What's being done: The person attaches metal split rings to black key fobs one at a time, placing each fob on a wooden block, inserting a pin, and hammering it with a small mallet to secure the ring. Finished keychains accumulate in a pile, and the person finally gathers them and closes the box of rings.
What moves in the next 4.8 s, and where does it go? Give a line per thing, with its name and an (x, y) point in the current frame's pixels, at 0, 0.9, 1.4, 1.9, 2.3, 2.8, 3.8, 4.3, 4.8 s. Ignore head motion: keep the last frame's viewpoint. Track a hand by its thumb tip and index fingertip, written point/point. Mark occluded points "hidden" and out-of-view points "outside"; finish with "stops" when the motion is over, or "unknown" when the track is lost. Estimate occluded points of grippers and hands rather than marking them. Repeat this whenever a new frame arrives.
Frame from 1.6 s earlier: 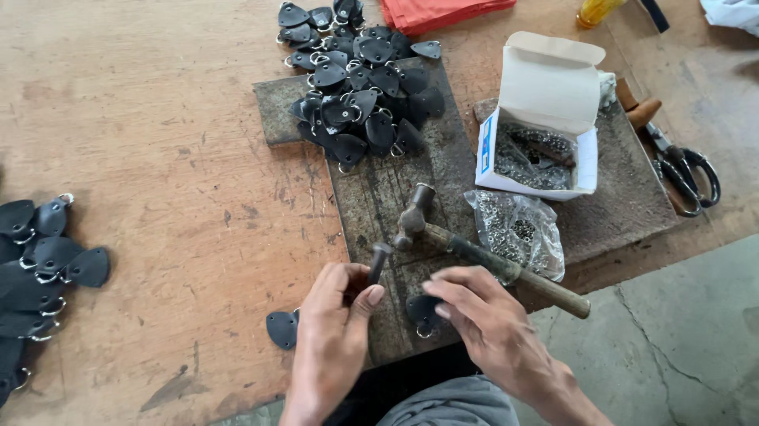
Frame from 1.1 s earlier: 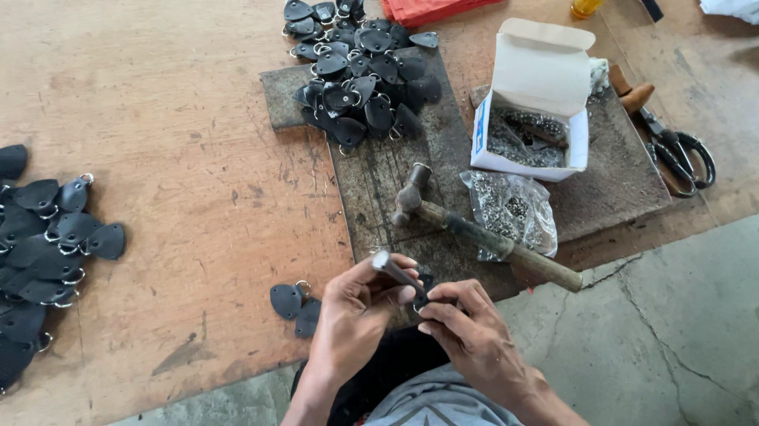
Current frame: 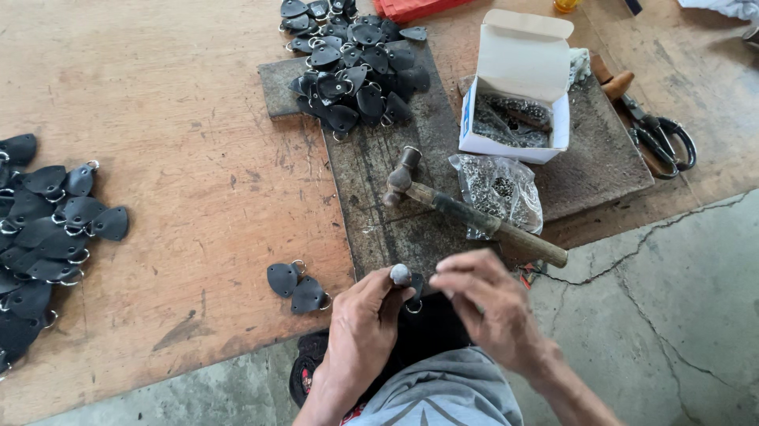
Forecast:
ball-peen hammer: (463, 212) (498, 256) (479, 289) (462, 207) stops
metal setting punch: (401, 278) (421, 279) (417, 283) (383, 259) (381, 261) (414, 234) (409, 240) stops
black leather key fob: (415, 290) (415, 290) (415, 290) (415, 290) (411, 286) (458, 253) (365, 79) stops
black leather key fob: (307, 296) (307, 296) (307, 296) (307, 296) (307, 296) (307, 296) (311, 289) (379, 246) (432, 235)
left hand: (407, 287)/(404, 278) (417, 284)/(420, 270) (411, 285)/(420, 268) (396, 270)/(392, 263) (398, 277)/(391, 270) (408, 253)/(400, 242) (333, 311)/(329, 282) (377, 288)/(382, 260) (412, 278)/(414, 263)
right hand: (441, 291)/(430, 282) (504, 274)/(515, 276) (500, 304)/(486, 273) (427, 203)/(423, 166) (412, 306)/(407, 274) (466, 275)/(472, 275) (425, 214)/(423, 187) (512, 219)/(506, 213) (493, 212)/(491, 205)

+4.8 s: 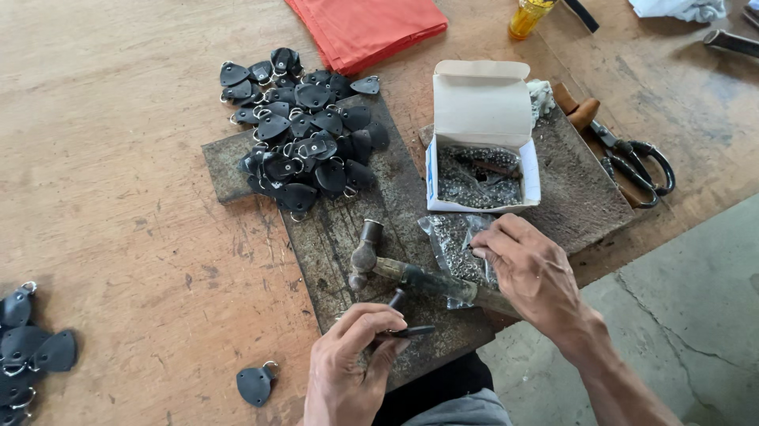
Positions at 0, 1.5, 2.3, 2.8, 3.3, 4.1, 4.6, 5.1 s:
black leather key fob: (409, 333) (452, 306) (437, 296) (433, 285) (440, 292) (438, 341) (439, 379) (437, 362)
left hand: (403, 342)/(403, 328) (432, 325)/(432, 308) (424, 313)/(414, 313) (422, 302)/(424, 296) (432, 312)/(437, 301) (435, 351)/(425, 334) (438, 378)/(425, 361) (427, 371)/(420, 348)
right hand: (479, 252)/(476, 245) (474, 309)/(465, 289) (485, 194)/(478, 193) (454, 310)/(445, 303) (448, 311)/(444, 300) (452, 354)/(449, 329) (429, 401)/(427, 367) (428, 381)/(429, 353)

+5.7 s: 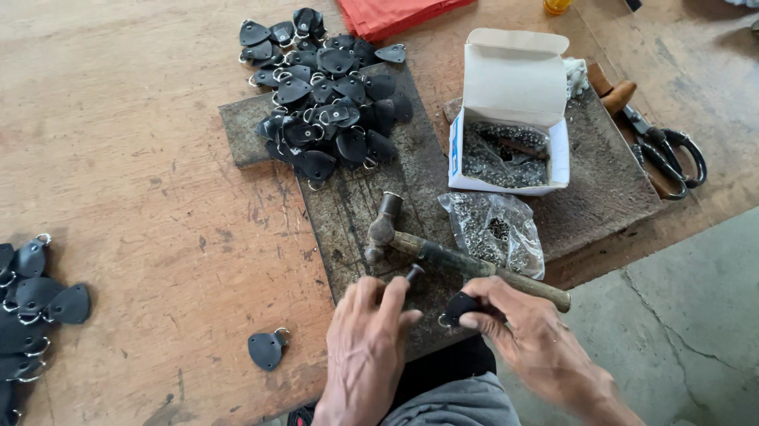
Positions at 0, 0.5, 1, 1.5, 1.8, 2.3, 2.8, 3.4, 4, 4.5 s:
ball-peen hammer: (453, 260) (453, 260) (453, 260) (453, 260) (453, 260) (459, 250) (565, 341) (476, 297) (446, 257) (446, 257)
metal setting punch: (407, 280) (332, 297) (389, 296) (379, 313) (387, 314) (409, 329) (417, 319) (397, 305) (380, 309) (396, 277)
black leather key fob: (461, 308) (401, 311) (415, 328) (406, 331) (406, 331) (406, 331) (406, 331) (406, 331) (412, 332) (425, 330)
left hand: (415, 311)/(399, 286) (354, 308)/(348, 295) (411, 313)/(399, 303) (398, 322)/(392, 314) (402, 323)/(396, 312) (407, 332)/(411, 311) (417, 316)/(415, 296) (408, 307)/(398, 304) (400, 314)/(393, 305) (393, 287)/(389, 264)
right hand: (462, 323)/(460, 294) (419, 323)/(409, 298) (423, 349)/(417, 334) (420, 350)/(413, 346) (431, 321)/(423, 311) (416, 227)/(431, 214) (573, 332)/(550, 289) (484, 301)/(465, 245) (414, 343)/(406, 301) (443, 331)/(447, 330)

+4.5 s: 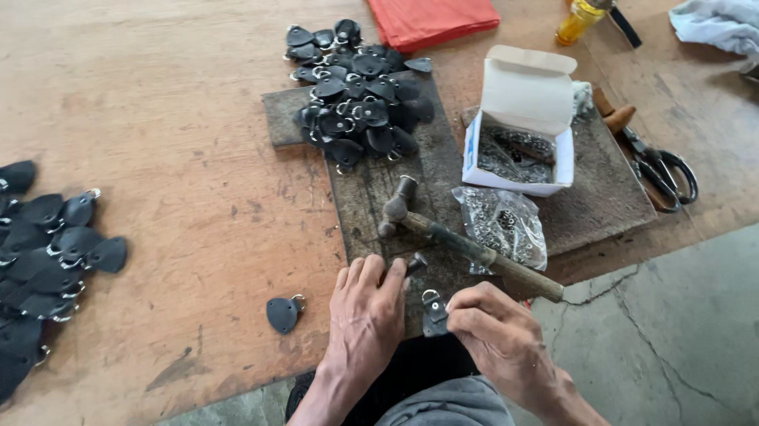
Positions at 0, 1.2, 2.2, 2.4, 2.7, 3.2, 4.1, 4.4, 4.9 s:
metal setting punch: (410, 266) (393, 254) stops
black leather key fob: (435, 315) (368, 172) stops
black leather key fob: (282, 314) (317, 305) (459, 284) (471, 286) (461, 284) (478, 296) (483, 266) (455, 273) (454, 252)
left hand: (403, 282)/(402, 259) (329, 323)/(327, 303) (422, 311)/(424, 300) (419, 319)/(430, 309) (422, 311)/(428, 298) (411, 328)/(434, 313) (437, 306)/(445, 285) (424, 295)/(423, 294) (426, 286)/(429, 277)
right hand: (448, 327)/(453, 325) (528, 248)/(524, 234) (506, 243)/(506, 240) (478, 280)/(483, 279) (505, 242)/(506, 241) (462, 308)/(467, 304) (489, 280)/(477, 268) (514, 190)/(512, 191) (515, 184)/(510, 184)

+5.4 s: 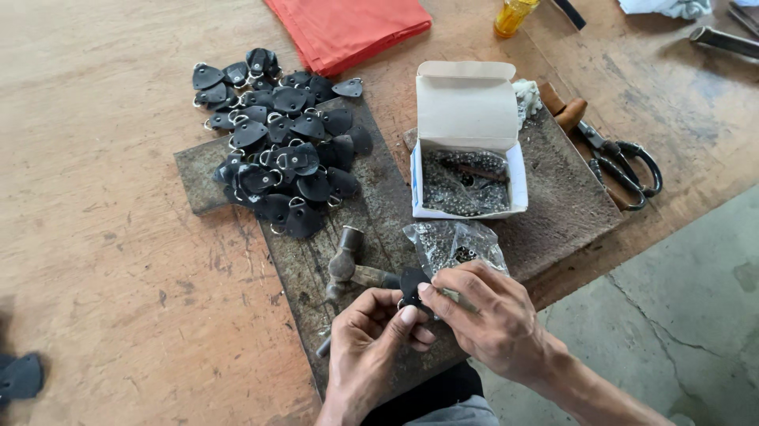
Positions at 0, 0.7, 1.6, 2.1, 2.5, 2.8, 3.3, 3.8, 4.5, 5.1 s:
ball-peen hammer: (391, 280) (391, 280) (391, 280) (391, 280) (391, 280) (391, 280) (391, 280) (391, 280) (391, 280) (419, 283)
metal setting punch: (326, 346) (326, 346) (326, 346) (326, 346) (326, 346) (327, 324) (324, 357) (342, 387) (338, 397) (364, 402)
black leather key fob: (415, 288) (412, 297) (411, 299) (419, 348) (421, 351) (379, 354) (391, 342) (386, 363) (384, 357) (383, 355)
left hand: (409, 308)/(414, 299) (412, 314)/(419, 309) (408, 319)/(417, 312) (415, 358)/(405, 345) (390, 347)/(366, 323) (339, 327)/(333, 305) (377, 343)/(370, 328) (380, 347)/(377, 335) (376, 349)/(371, 337) (384, 350)/(383, 332)
right hand: (438, 311)/(426, 290) (435, 313)/(418, 296) (421, 316)/(415, 311) (439, 356)/(436, 336) (434, 351)/(421, 335) (410, 342)/(375, 326) (405, 385)/(397, 364) (401, 378)/(393, 371) (400, 372)/(396, 364) (391, 250)/(403, 236)

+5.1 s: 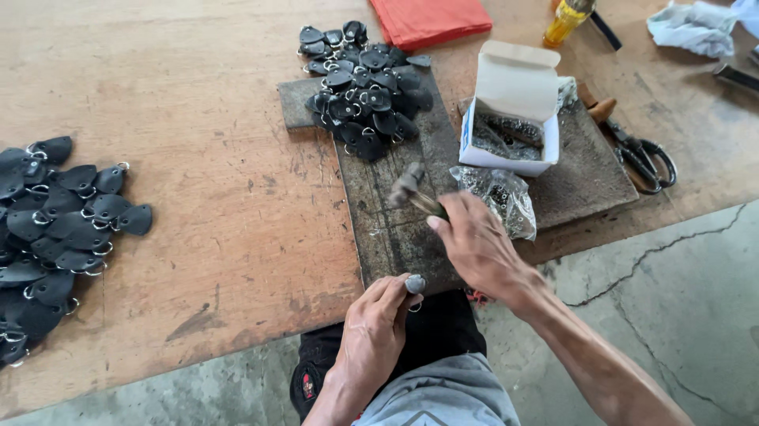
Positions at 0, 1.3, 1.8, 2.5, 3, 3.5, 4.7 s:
ball-peen hammer: (463, 222) (462, 217) (463, 205) stops
metal setting punch: (414, 286) (389, 270) (384, 275) (397, 230) (409, 249) (448, 242) hidden
black leather key fob: (416, 299) (416, 299) (417, 302) (437, 228) (398, 151) stops
clear plastic bag of rivets: (502, 199) (502, 199) (502, 199) (502, 199) (502, 199) (502, 199) (467, 255)
thin rusty metal tool: (516, 135) (516, 135) (516, 135) (516, 135) (512, 157) (510, 172) (561, 212)
left hand: (412, 299)/(415, 281) (399, 283)/(396, 279) (394, 291)/(389, 280) (398, 269)/(392, 249) (401, 288)/(398, 268) (427, 283)/(429, 262) (425, 284)/(429, 272)
right hand: (431, 216)/(441, 209) (428, 229)/(428, 195) (409, 327)/(409, 291) (446, 241)/(439, 232) (518, 185)/(509, 179) (511, 183)/(510, 178) (468, 294)/(483, 289)

